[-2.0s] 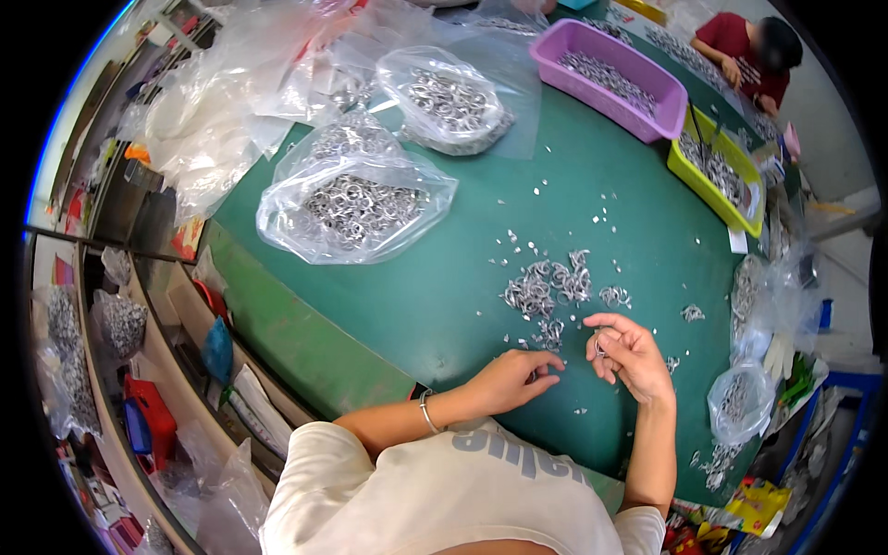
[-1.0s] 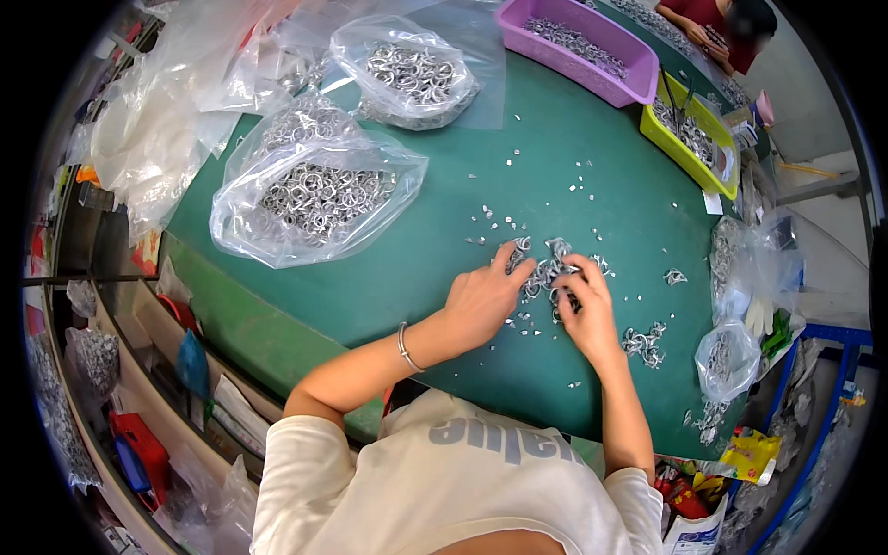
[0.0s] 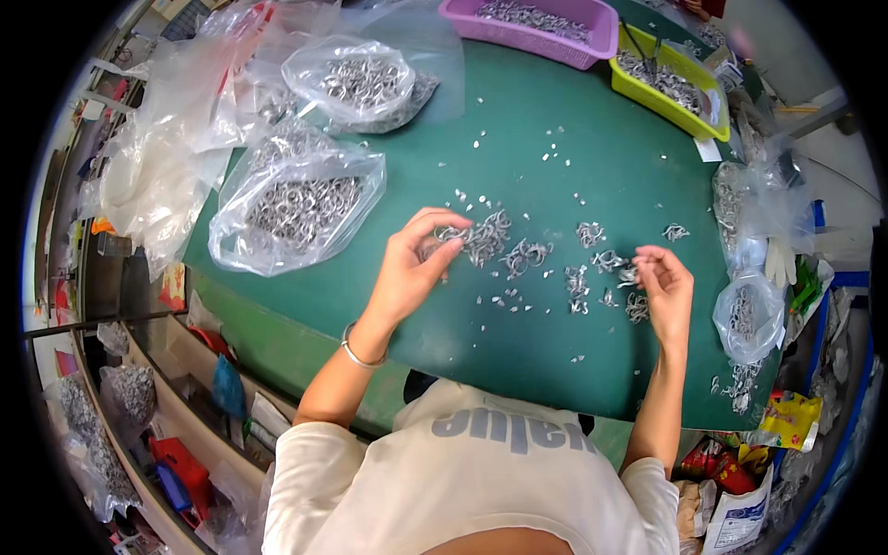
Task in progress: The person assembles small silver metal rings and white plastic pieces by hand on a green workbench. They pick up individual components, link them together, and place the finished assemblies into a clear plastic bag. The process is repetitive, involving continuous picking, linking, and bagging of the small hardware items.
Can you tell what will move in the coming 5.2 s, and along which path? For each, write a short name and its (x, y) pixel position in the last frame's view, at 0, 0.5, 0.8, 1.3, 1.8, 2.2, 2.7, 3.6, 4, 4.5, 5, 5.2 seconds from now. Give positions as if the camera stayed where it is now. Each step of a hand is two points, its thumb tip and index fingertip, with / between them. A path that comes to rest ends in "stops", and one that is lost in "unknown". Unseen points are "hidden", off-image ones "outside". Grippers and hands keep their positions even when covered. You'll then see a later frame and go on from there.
interlocked silver rings: hidden hidden hidden (635, 295) (592, 308) (584, 304) (590, 309) (585, 304) (576, 289) (549, 317) (522, 336) hidden
left hand: (456, 240)/(464, 225) (374, 167)/(369, 143) (393, 162)/(395, 154) (516, 283)/(530, 277) (555, 294)/(567, 287) (573, 310)/(577, 306) (570, 311)/(575, 301) (568, 311)/(577, 301) (563, 303)/(567, 293) (543, 319)/(560, 315) (533, 317)/(549, 324) (539, 318)/(552, 332)
right hand: (639, 264)/(637, 252) (579, 310)/(583, 281) (648, 271)/(649, 264) (641, 290)/(638, 278) (603, 307)/(597, 298) (596, 317)/(594, 296) (603, 310)/(601, 293) (592, 316)/(579, 307) (607, 325)/(606, 322) (582, 264)/(589, 254) (585, 260)/(590, 252) (625, 310)/(634, 302)

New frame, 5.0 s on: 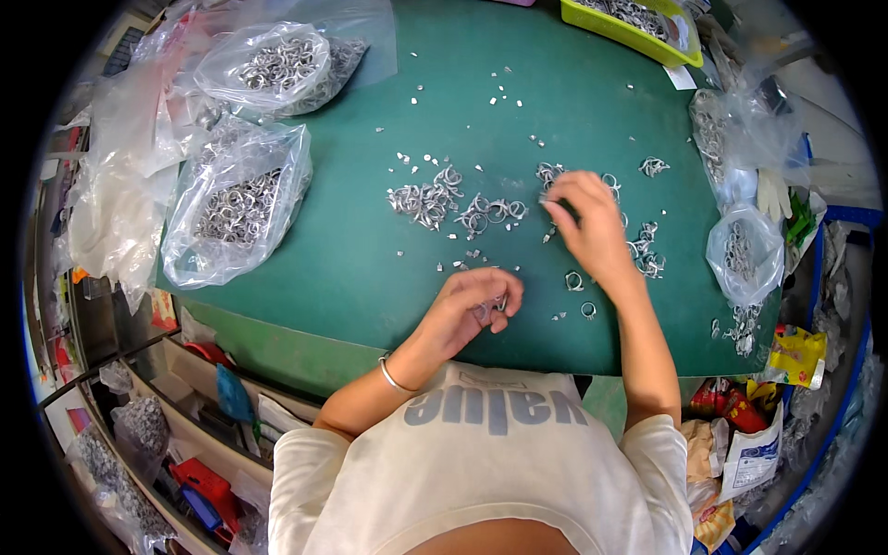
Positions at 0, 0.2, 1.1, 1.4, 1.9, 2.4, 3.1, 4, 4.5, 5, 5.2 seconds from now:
tangled bunch of silver rings: (488, 212) (488, 212) (488, 212) (488, 212) (464, 216) (446, 213) (492, 169) stops
left hand: (500, 283)/(519, 287) (509, 282)/(526, 294) (525, 298)/(537, 303) (513, 293)/(523, 285) (454, 217)/(458, 204) (465, 207)/(468, 200) (489, 218)/(494, 194) (531, 246)/(547, 228) (515, 249)/(531, 261) (517, 246)/(540, 255) (519, 267)/(540, 275)
right hand: (553, 211)/(557, 201) (606, 260)/(615, 250) (565, 262)/(574, 253) (527, 217)/(532, 213) (576, 240)/(579, 235) (608, 237)/(613, 230) (618, 230)/(612, 222) (580, 249)/(575, 238) (587, 218)/(593, 210) (554, 260)/(553, 246) (577, 278)/(584, 259)

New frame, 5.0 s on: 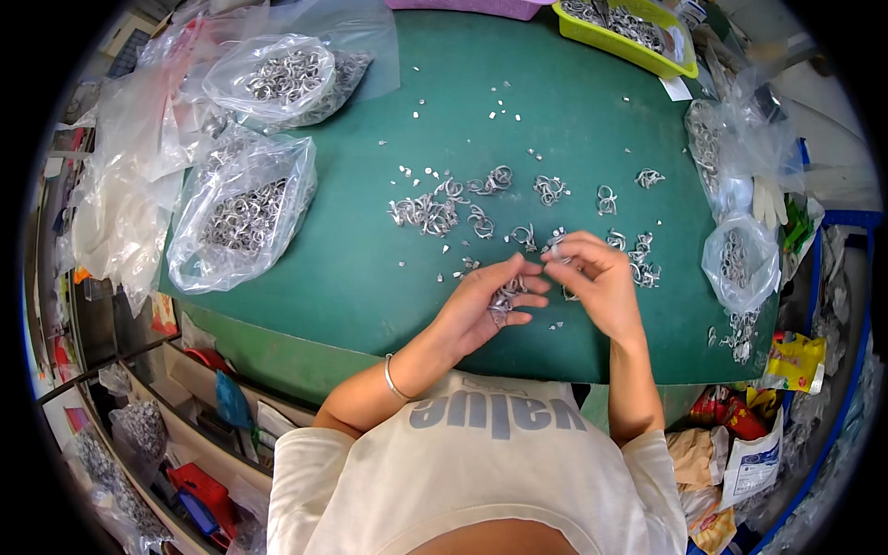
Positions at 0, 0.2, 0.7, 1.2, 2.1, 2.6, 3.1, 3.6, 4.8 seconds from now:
linked silver rings: (606, 200) (606, 200) (606, 200) (606, 200) (606, 200) (606, 200) (604, 204) (577, 264) (683, 246)
left hand: (515, 256)/(537, 265) (517, 277)/(538, 285) (526, 276)/(546, 283) (314, 148)/(329, 132) (489, 284)/(509, 280) (506, 281)/(516, 267) (524, 284)/(535, 274) (567, 270)/(576, 249) (557, 272)/(568, 264)
right hand: (551, 270)/(550, 257) (573, 287)/(581, 269) (552, 299)/(548, 289) (565, 272)/(557, 273) (537, 240)/(538, 222) (591, 240)/(562, 242) (609, 210)/(611, 211) (592, 261)/(581, 264) (698, 225)/(682, 216)

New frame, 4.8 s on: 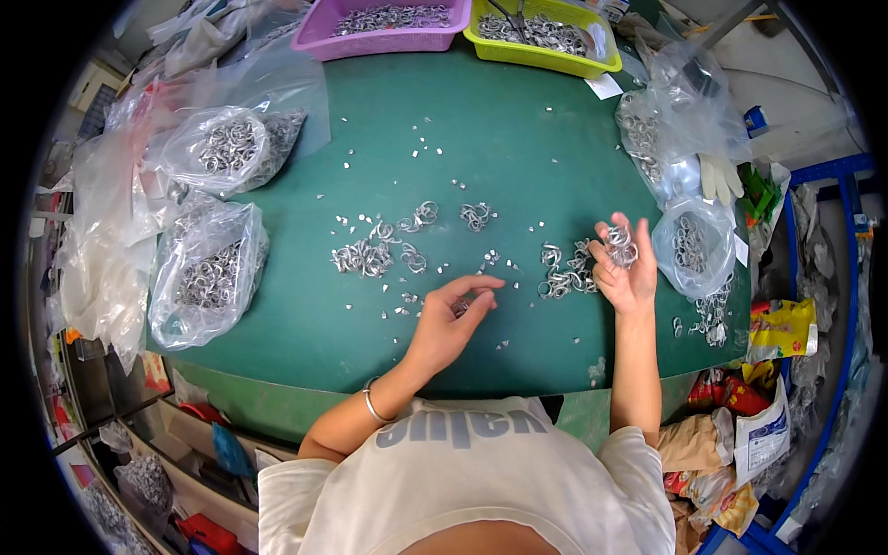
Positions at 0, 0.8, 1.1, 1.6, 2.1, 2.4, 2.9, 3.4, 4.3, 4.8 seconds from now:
handful of silver rings: hidden (569, 243) (536, 290) (515, 304) (440, 284) (363, 289) hidden hidden hidden hidden
left hand: (491, 295)/(501, 284) (489, 311)/(499, 300) (500, 308)/(496, 280) (472, 298)/(478, 287) (391, 301)/(401, 289) (376, 310)/(388, 302) (361, 316)/(372, 307) (437, 319)/(447, 312) (517, 316)/(525, 301) (514, 297)/(514, 286)
right hand: (635, 220)/(614, 215) (551, 243)/(556, 241) (514, 293)/(519, 285) (480, 307)/(493, 301) (448, 256)/(425, 255) (354, 254)/(340, 262) (268, 167)/(269, 159) (568, 297)/(575, 260) (600, 275)/(608, 256) (575, 273)/(582, 269)

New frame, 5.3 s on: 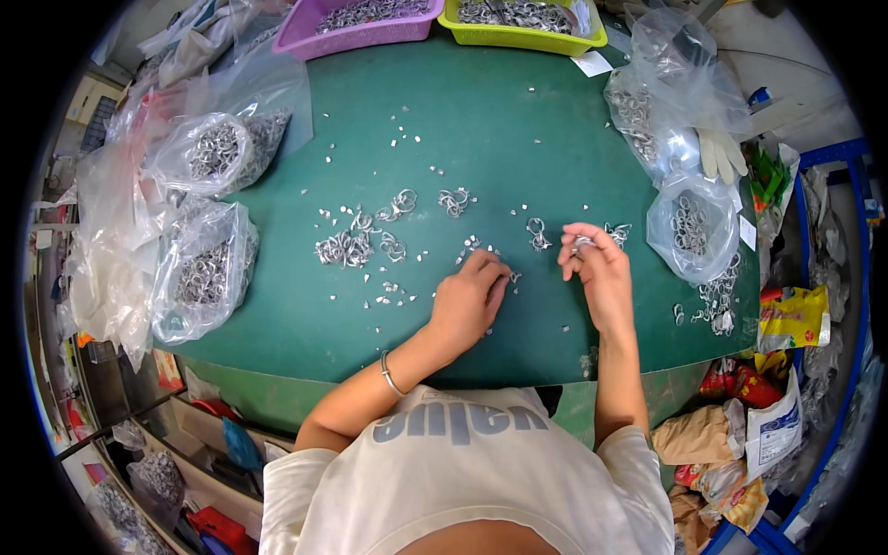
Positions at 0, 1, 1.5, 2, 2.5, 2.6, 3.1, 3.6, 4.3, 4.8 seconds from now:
interlocked silver rings: (537, 234) (527, 247) (503, 276) (502, 274) (501, 281) (497, 286) (501, 269) (489, 293) (474, 285) (463, 277)
left hand: (503, 281)/(505, 273) (495, 279)/(496, 261) (501, 289)/(507, 266) (495, 286)/(495, 274) (494, 289)/(494, 278) (493, 287)/(494, 275) (487, 286)/(489, 282) (488, 305)/(489, 298) (470, 286)/(475, 286) (451, 267)/(470, 273)
right hand: (569, 245)/(565, 226) (536, 249)/(536, 243) (523, 278)/(521, 272) (526, 287)/(523, 280) (523, 292)/(521, 283) (523, 294)/(521, 286) (510, 290)/(515, 284) (494, 298)/(494, 273) (522, 279)/(516, 278) (532, 257)/(523, 240)

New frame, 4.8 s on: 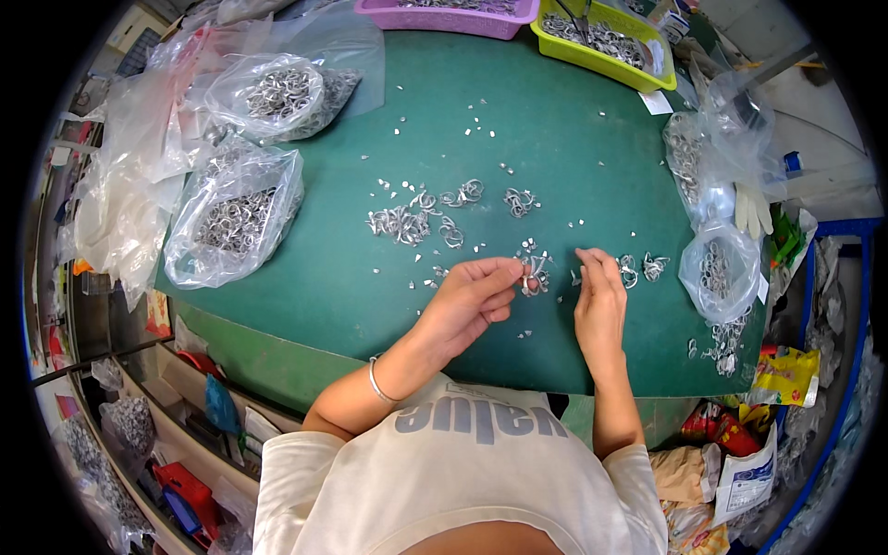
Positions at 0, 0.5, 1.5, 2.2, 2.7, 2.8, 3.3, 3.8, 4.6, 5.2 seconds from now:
interlocked silver rings: (533, 275) (548, 285) (531, 282) hidden hidden hidden hidden hidden hidden hidden
linked silver rings: hidden hidden hidden hidden hidden hidden hidden hidden (501, 251) (506, 269)
left hand: (516, 263)/(532, 273) (524, 283)/(533, 275) (509, 280)/(527, 269) (509, 287)/(512, 277) (512, 285)/(516, 273) (511, 281)/(515, 273) (494, 254)/(528, 252) (515, 288)/(541, 301) (464, 296)/(477, 284) (486, 282)/(483, 270)
right hand: (582, 270)/(577, 252) (540, 303)/(545, 282) (575, 283)/(557, 270) (562, 288)/(567, 272) (557, 280)/(556, 265) (569, 280)/(569, 265) (620, 270)/(604, 269) (496, 328)/(492, 315) (510, 246)/(508, 243) (520, 265)/(515, 266)

